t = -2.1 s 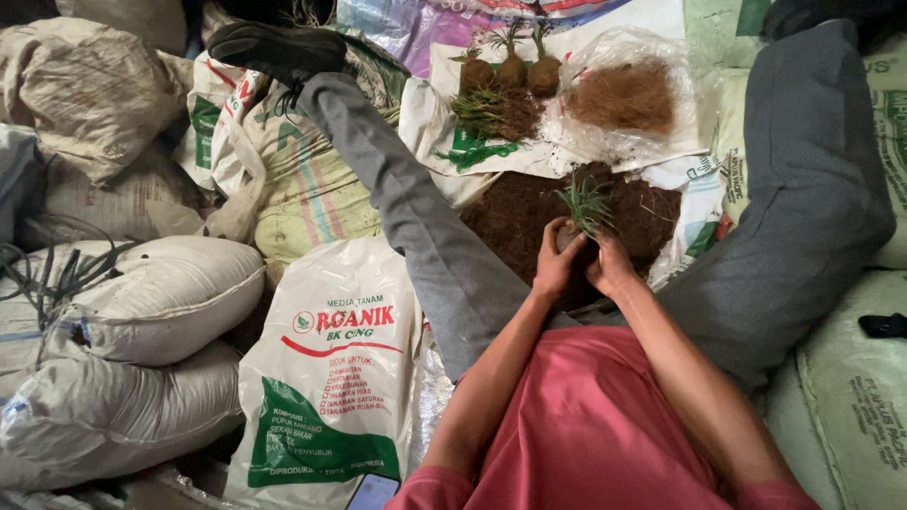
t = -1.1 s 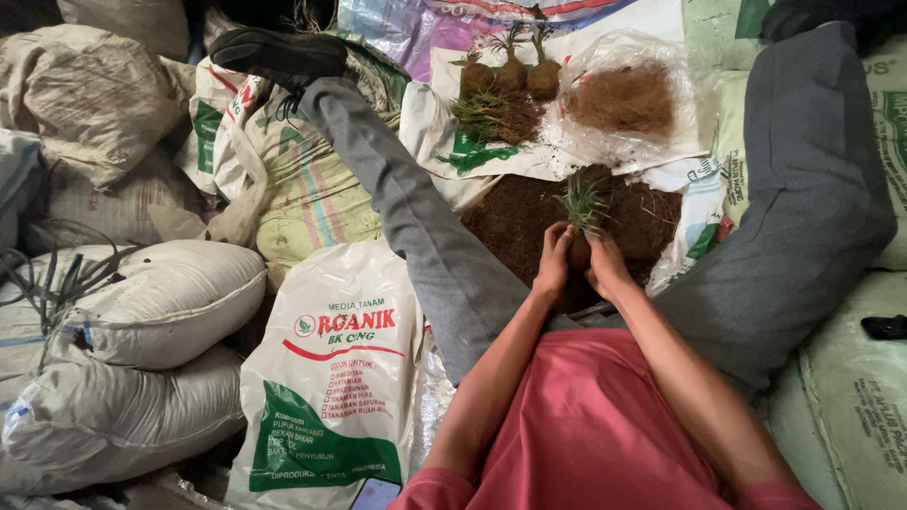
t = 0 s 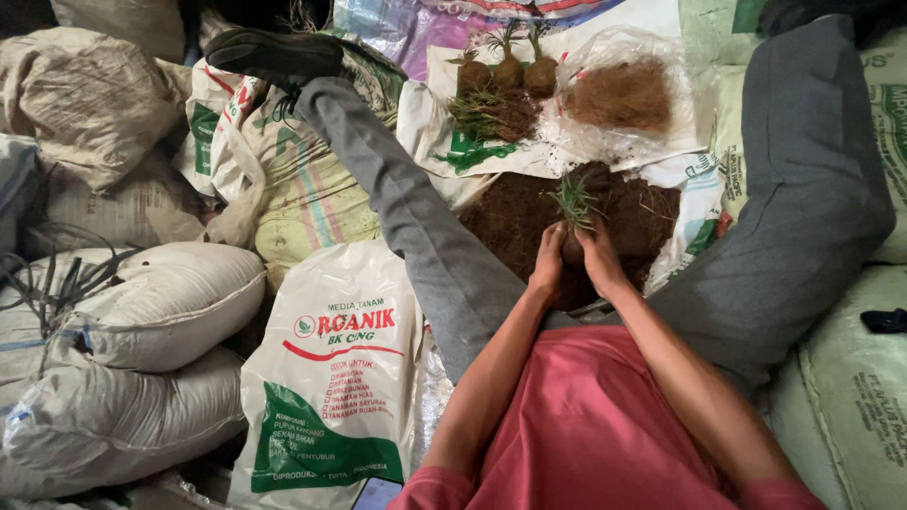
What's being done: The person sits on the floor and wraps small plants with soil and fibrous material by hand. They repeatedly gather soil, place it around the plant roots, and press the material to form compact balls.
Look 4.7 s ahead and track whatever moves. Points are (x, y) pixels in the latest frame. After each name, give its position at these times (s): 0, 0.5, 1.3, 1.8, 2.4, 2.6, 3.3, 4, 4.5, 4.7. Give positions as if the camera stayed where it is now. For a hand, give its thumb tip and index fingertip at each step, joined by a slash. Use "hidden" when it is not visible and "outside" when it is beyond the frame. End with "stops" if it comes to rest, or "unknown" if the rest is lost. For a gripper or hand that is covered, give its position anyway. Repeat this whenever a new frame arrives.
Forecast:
small green plant with soil ball: (574, 235) (575, 245) (586, 246) (581, 246) (577, 248) (583, 244) (580, 235) (580, 241) (591, 145) (622, 112)
left hand: (559, 228)/(568, 221) (567, 230)/(568, 223) (573, 229)/(574, 224) (566, 227)/(551, 219) (555, 225)/(568, 224) (570, 232)/(559, 214) (563, 228)/(552, 213) (558, 225)/(559, 216) (566, 131)/(571, 128) (613, 105)/(615, 91)
right hand: (578, 227)/(576, 212) (588, 233)/(584, 223) (594, 232)/(582, 228) (589, 231)/(576, 229) (582, 233)/(573, 230) (589, 229)/(578, 230) (590, 225)/(578, 225) (588, 230)/(576, 225) (610, 140)/(602, 135) (637, 106)/(625, 100)

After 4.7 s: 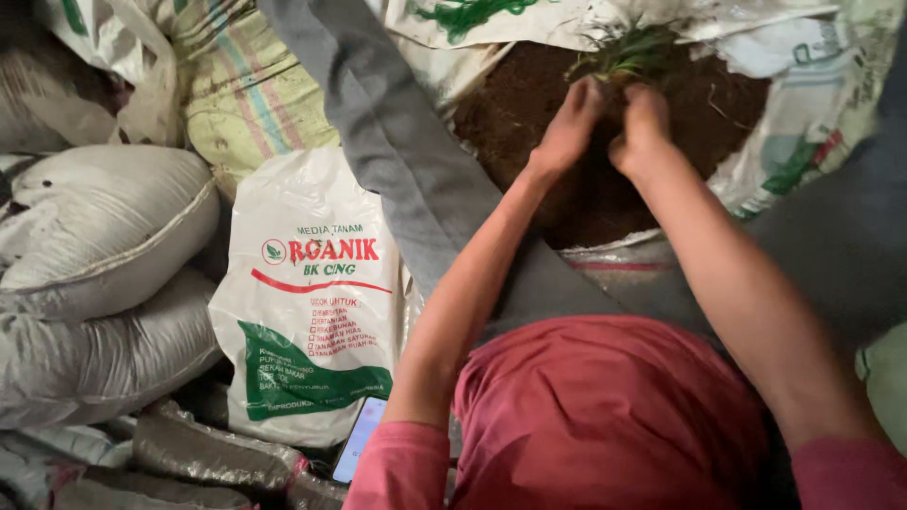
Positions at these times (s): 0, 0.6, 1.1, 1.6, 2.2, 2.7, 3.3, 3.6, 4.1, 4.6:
small green plant with soil ball: (612, 88) (587, 135) (574, 128) (578, 123) (579, 117) (594, 133) (571, 210) (562, 226) (563, 227) (558, 220)
left hand: (602, 81)/(605, 65) (613, 149)/(575, 143) (590, 124)/(566, 134) (561, 117)/(581, 109) (558, 110)/(576, 106) (605, 143)/(590, 122) (567, 206)/(565, 207) (539, 230)/(552, 224) (541, 221)/(548, 214) (535, 219)/(558, 231)
right hand: (627, 80)/(615, 74) (651, 139)/(653, 117) (682, 123)/(688, 83) (683, 101)/(707, 71) (659, 128)/(657, 99) (617, 116)/(625, 128) (608, 197)/(612, 188) (563, 243)/(564, 229) (573, 229)/(578, 215) (560, 225)/(565, 204)

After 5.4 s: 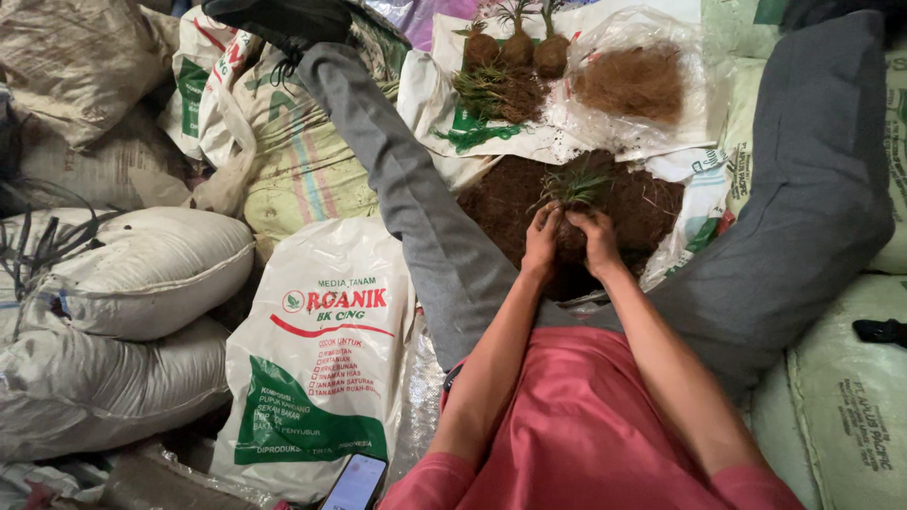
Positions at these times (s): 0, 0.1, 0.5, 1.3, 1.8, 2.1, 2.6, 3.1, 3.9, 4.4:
small green plant with soil ball: (570, 221) (569, 219) (573, 222) (576, 228) (570, 226) (568, 227) (568, 238) (567, 245) (572, 245) (553, 221)
left hand: (557, 208)/(562, 199) (554, 207)/(560, 200) (563, 209)/(566, 204) (570, 220)/(575, 211) (566, 217)/(567, 210) (563, 217)/(569, 211) (565, 219)/(573, 216) (562, 224)/(559, 220) (575, 224)/(583, 227) (536, 204)/(554, 198)
right hand: (577, 215)/(569, 211) (582, 210)/(569, 211) (585, 209)/(573, 210) (588, 211)/(577, 215) (582, 215)/(570, 215) (577, 215)/(567, 213) (583, 215)/(569, 217) (577, 222)/(567, 223) (601, 209)/(578, 221) (546, 231)/(562, 205)

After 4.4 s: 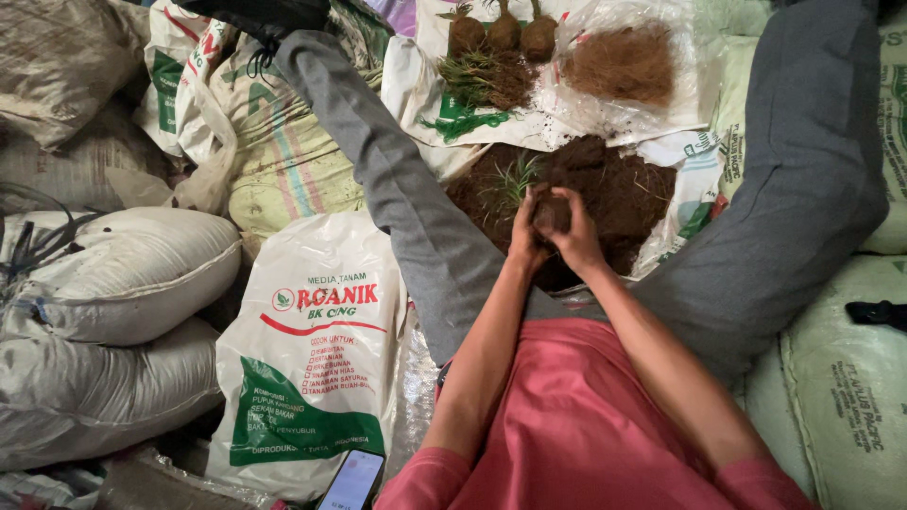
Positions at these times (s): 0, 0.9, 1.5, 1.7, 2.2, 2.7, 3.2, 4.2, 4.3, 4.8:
small green plant with soil ball: (546, 210) (554, 210) (555, 209) (553, 211) (555, 220) (557, 224) (560, 226) (557, 227) (552, 221) (535, 219)
left hand: (528, 192)/(546, 185) (547, 200)/(558, 193) (546, 199)/(556, 190) (544, 200)/(557, 187) (552, 203)/(559, 190) (551, 203)/(560, 191) (564, 206)/(571, 191) (545, 207)/(564, 201) (533, 200)/(556, 193) (519, 193)/(539, 195)
right hand: (539, 222)/(554, 193) (552, 202)/(560, 193) (558, 203)/(565, 195) (560, 203)/(563, 195) (575, 201)/(562, 203) (578, 208)/(566, 203) (585, 201)/(573, 202) (578, 207)/(561, 208) (576, 203)/(561, 203) (559, 208)/(550, 205)

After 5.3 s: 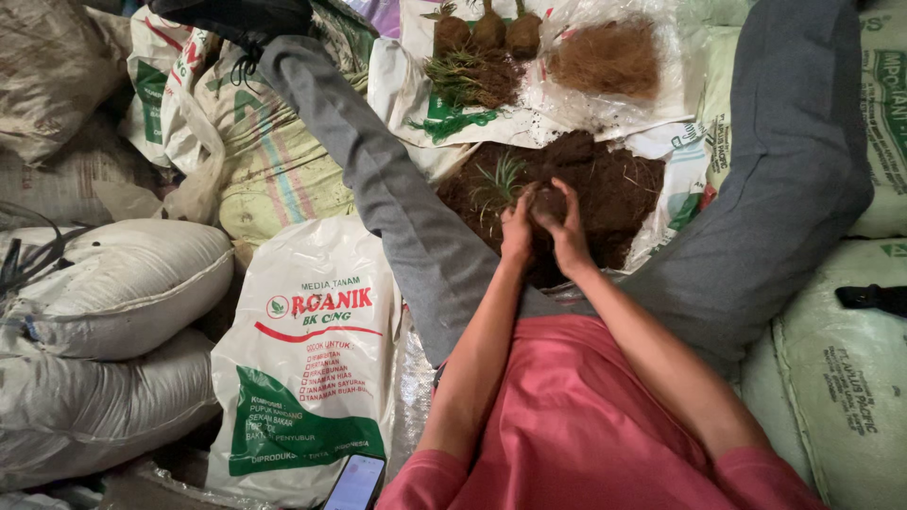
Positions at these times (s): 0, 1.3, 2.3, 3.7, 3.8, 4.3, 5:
left hand: (526, 195)/(536, 187) (545, 202)/(550, 186) (528, 200)/(546, 186) (535, 200)/(548, 186) (538, 197)/(551, 185) (532, 197)/(540, 180) (524, 195)/(542, 182)
right hand: (543, 211)/(553, 183) (559, 200)/(560, 194) (549, 202)/(557, 189) (550, 202)/(548, 196) (549, 202)/(551, 194) (539, 202)/(544, 193) (548, 202)/(543, 199)

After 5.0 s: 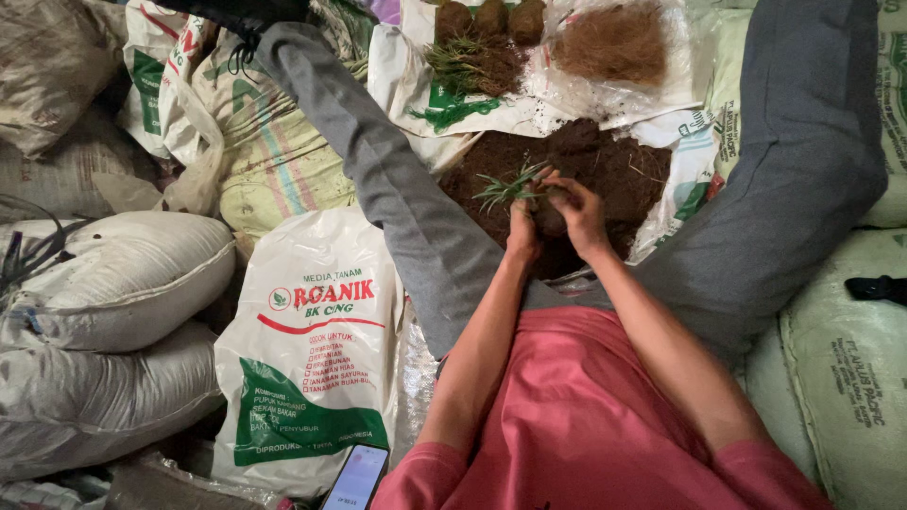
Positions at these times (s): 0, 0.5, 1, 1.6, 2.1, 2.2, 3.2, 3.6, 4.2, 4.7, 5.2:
small green plant with soil ball: (547, 210) (556, 214) (558, 214) (553, 211) (551, 211) (553, 209) (550, 208) (547, 211) (554, 202) (568, 196) (558, 200)
left hand: (529, 185)/(548, 172) (559, 195)/(564, 178) (560, 195)/(565, 181) (544, 187)/(552, 173) (548, 188)/(559, 171) (549, 188)/(558, 173) (545, 190)/(553, 180) (534, 193)/(535, 179) (527, 186)/(537, 169) (558, 192)/(552, 170) (521, 183)/(536, 167)
right hand: (554, 192)/(548, 189) (585, 178)/(564, 192) (595, 171)/(565, 187) (566, 184)/(555, 183) (561, 190)/(556, 183) (566, 188)/(557, 181) (570, 186)/(556, 185) (550, 201)/(545, 190) (544, 209)/(555, 191) (573, 184)/(563, 183) (563, 190)/(562, 182)

